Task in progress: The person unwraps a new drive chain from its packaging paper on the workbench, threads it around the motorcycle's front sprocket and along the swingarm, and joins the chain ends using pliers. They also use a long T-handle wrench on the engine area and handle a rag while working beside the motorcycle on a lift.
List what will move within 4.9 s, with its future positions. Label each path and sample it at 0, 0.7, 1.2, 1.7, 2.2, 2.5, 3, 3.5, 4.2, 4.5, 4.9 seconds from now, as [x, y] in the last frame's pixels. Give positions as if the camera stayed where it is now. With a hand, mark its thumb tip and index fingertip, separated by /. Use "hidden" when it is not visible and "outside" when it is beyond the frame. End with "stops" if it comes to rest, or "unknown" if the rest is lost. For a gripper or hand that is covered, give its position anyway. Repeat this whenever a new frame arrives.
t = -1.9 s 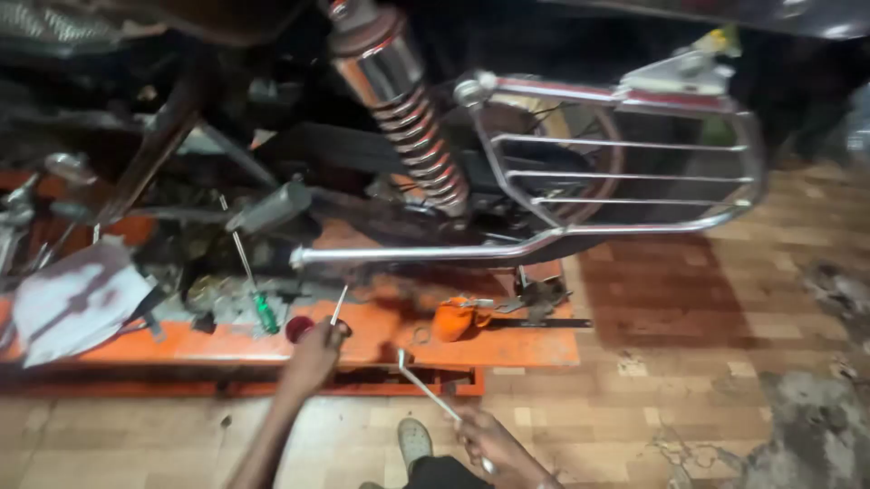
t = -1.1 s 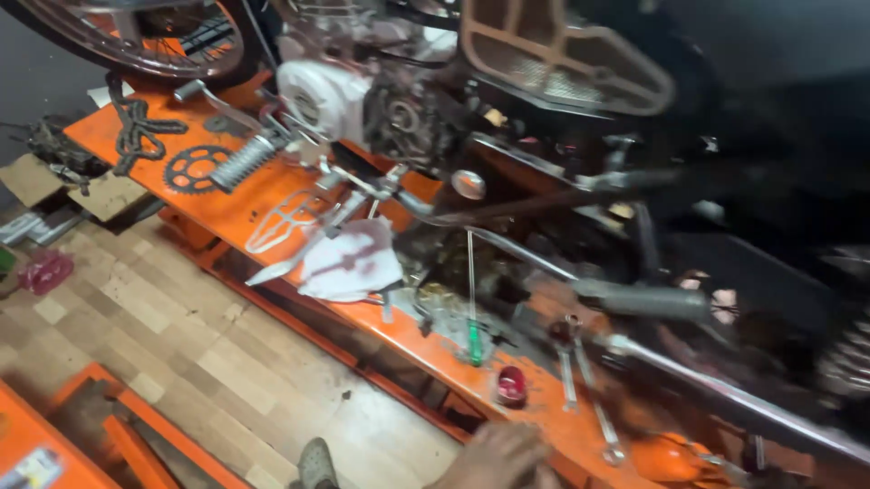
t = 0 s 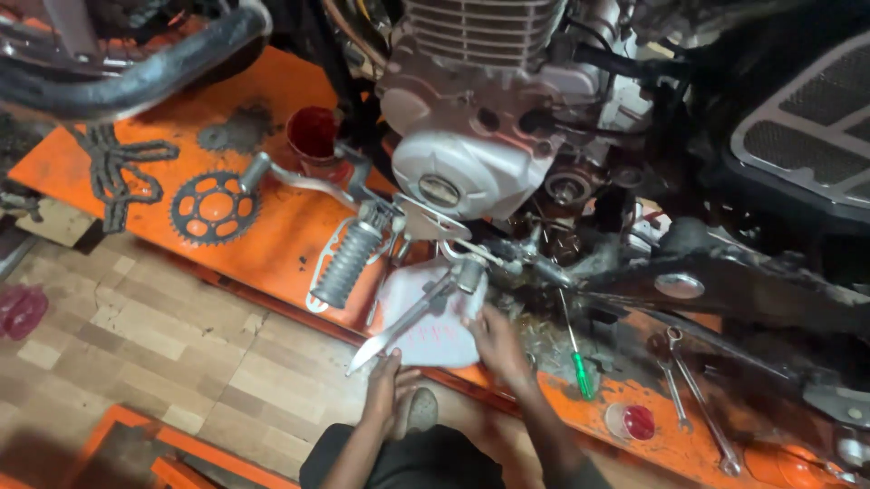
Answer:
plain white packet: hidden [340, 361] [121, 113] stops
white wrapper with red print: [428, 319] [452, 457] [337, 393] [275, 362] [240, 202] [244, 208] [239, 198] [237, 207] [265, 226] [265, 252] [275, 245]
left hand: [399, 354]/[403, 354] [334, 392]/[339, 387] [205, 269]/[209, 276] [210, 290]/[209, 307] [233, 203]/[237, 221] [247, 213]/[240, 222] [241, 222]/[232, 209] [231, 230]/[213, 220] [245, 230]/[236, 212] [282, 269]/[272, 264] [272, 266]/[264, 267]
right hand: [468, 319]/[476, 325] [474, 480]/outside [322, 389]/[336, 381] [255, 331]/[268, 339] [230, 219]/[240, 218] [223, 203]/[229, 194] [223, 208]/[228, 202] [209, 210]/[216, 210] [260, 227]/[268, 220] [297, 277]/[299, 279] [348, 272]/[347, 289]

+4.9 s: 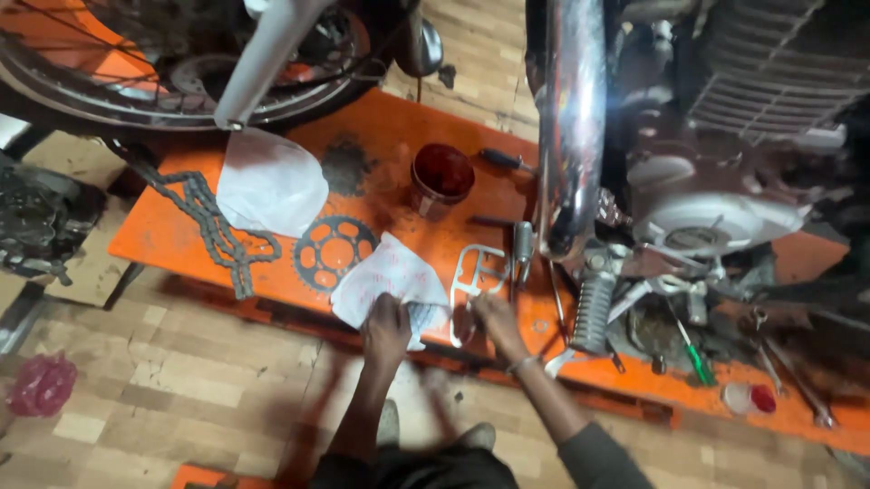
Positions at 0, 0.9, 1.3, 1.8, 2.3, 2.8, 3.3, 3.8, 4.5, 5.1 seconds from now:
white wrapper with red print: [390, 288] [381, 273] [370, 274] [347, 289] [389, 309] [298, 218] [350, 276] [374, 275] stops
new coiled drive chain: [423, 318] [396, 290] [382, 281] [385, 289] [402, 307] [416, 322] [405, 276] [376, 264] [379, 275] [382, 273]
small new front sprocket: hidden hidden hidden hidden hidden [421, 316] [407, 271] [374, 267] stops
left hand: [402, 312]/[394, 315] [367, 268]/[358, 273] [333, 271]/[324, 279] [317, 276]/[326, 271] [339, 277]/[342, 283] [244, 190]/[231, 200] [341, 282]/[323, 283] [396, 303]/[378, 273] [376, 288]/[355, 270] [355, 267]/[339, 255]
right hand: [472, 307]/[474, 323] [394, 280]/[399, 296] [383, 274]/[397, 281] [376, 282]/[384, 271] [429, 302]/[406, 298] [447, 322]/[431, 299] [434, 280]/[429, 262] [404, 258]/[400, 257] [403, 283]/[423, 260] [396, 302]/[400, 285]

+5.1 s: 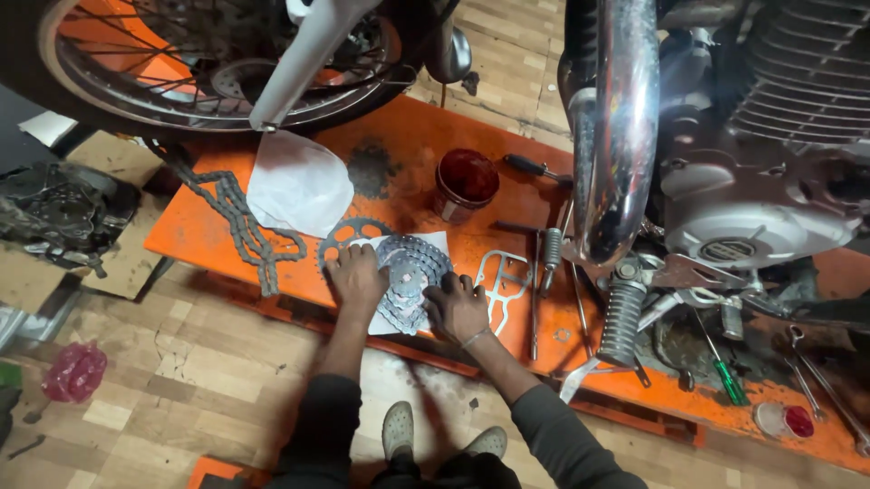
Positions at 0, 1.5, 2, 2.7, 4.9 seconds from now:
small new front sprocket: [406, 278] [407, 272] [402, 282] [404, 281] [443, 308]
left hand: [384, 272]/[369, 259] [395, 302]/[402, 291] [413, 308]/[379, 278] [413, 308]/[387, 275] unknown
right hand: [423, 309]/[428, 293] [414, 298]/[412, 284] [413, 307]/[412, 287] [416, 303]/[414, 291] [478, 316]/[457, 308]

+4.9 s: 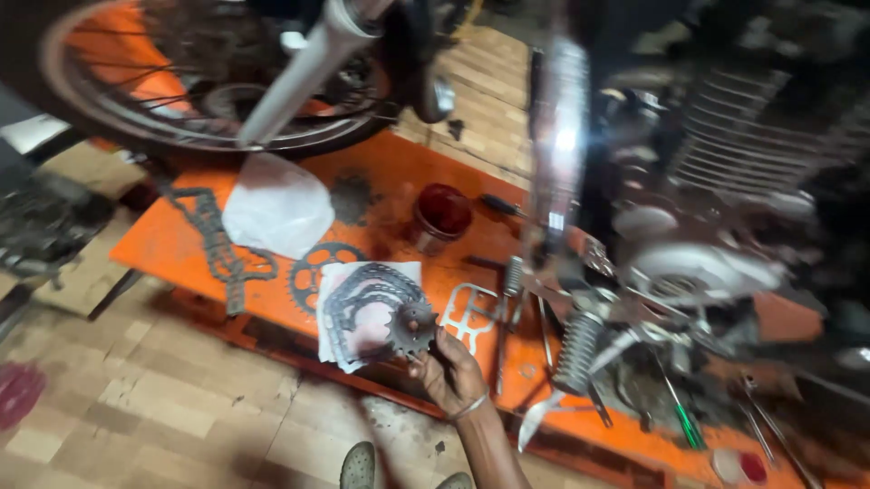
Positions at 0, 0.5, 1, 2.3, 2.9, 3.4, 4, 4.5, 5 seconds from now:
small new front sprocket: [412, 327] [520, 358] [672, 375] [760, 284] [755, 284] [756, 287] [760, 284] [761, 284] [752, 282]
right hand: [445, 336]/[426, 327] [555, 377]/[532, 364] [700, 407]/[670, 392] [743, 297]/[746, 283] [746, 299]/[759, 282] [744, 298]/[755, 285] [749, 298]/[762, 283] [755, 295]/[767, 281] [745, 291]/[752, 282]

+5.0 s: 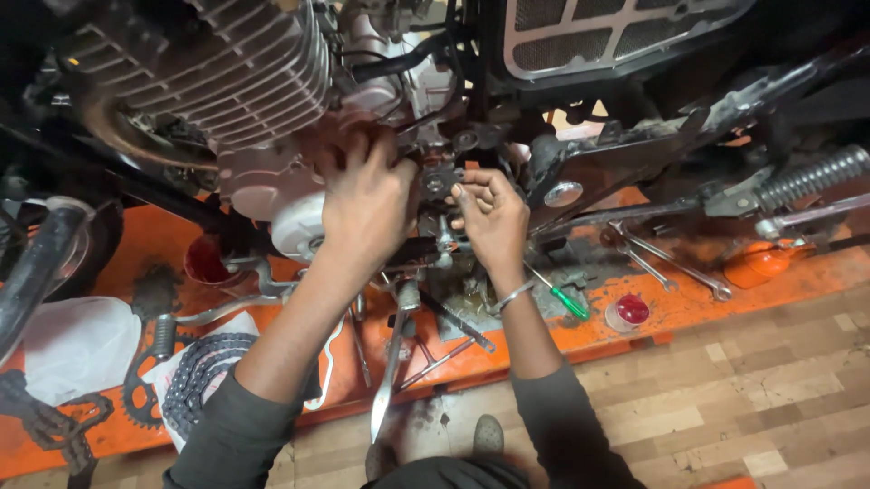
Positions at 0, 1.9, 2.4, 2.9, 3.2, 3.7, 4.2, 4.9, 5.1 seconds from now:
dirty grey rag: hidden hidden [818, 254] outside [623, 379] [474, 377] [424, 400] [428, 379] [440, 367]
small metal sprocket lock plate: hidden hidden hidden hidden [549, 372] [459, 386] hidden hidden hidden
right hand: [457, 188]/[461, 175] [512, 437]/[508, 430] [817, 257]/[816, 246] outside [631, 380]/[620, 349] [462, 349]/[464, 350] [442, 388]/[430, 367] [439, 387]/[416, 366] [446, 361]/[434, 327]

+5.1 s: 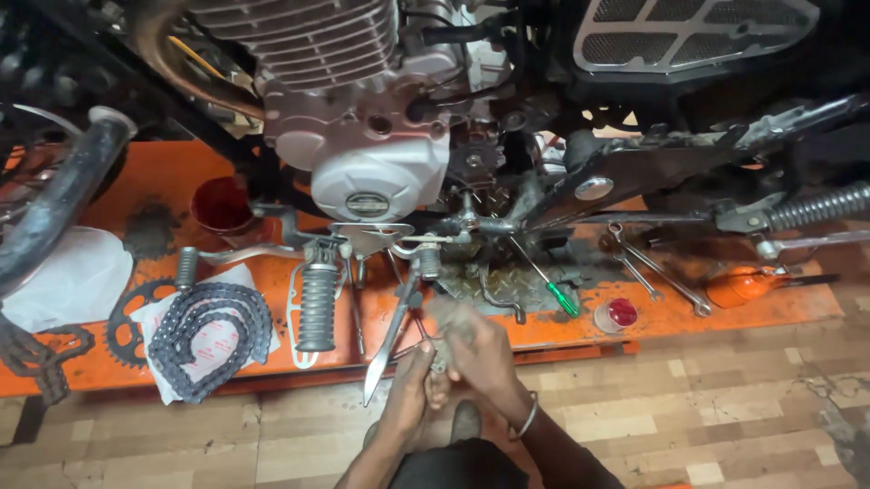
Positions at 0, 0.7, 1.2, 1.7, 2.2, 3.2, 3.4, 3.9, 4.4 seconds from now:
dirty grey rag: [446, 342] [461, 363] [428, 369] [411, 356] [371, 181] [374, 171] [373, 170] [375, 173] [379, 166]
small metal sprocket lock plate: hidden hidden [412, 332] [462, 317] [495, 158] [495, 156] [494, 156] [490, 162] [493, 155]
left hand: [422, 346]/[449, 371] [432, 348]/[455, 348] [392, 333]/[417, 316] [434, 334]/[434, 332] [460, 161]/[466, 142] [467, 158]/[465, 147] [467, 157]/[464, 147] [479, 153]/[465, 148] [477, 146]/[468, 137]
right hand: [455, 336]/[449, 301] [452, 369]/[469, 360] [428, 382]/[435, 359] [479, 309]/[474, 307] [499, 168]/[506, 160] [491, 172]/[505, 166] [488, 174]/[503, 172] [481, 181]/[496, 170] [494, 179]/[508, 168]

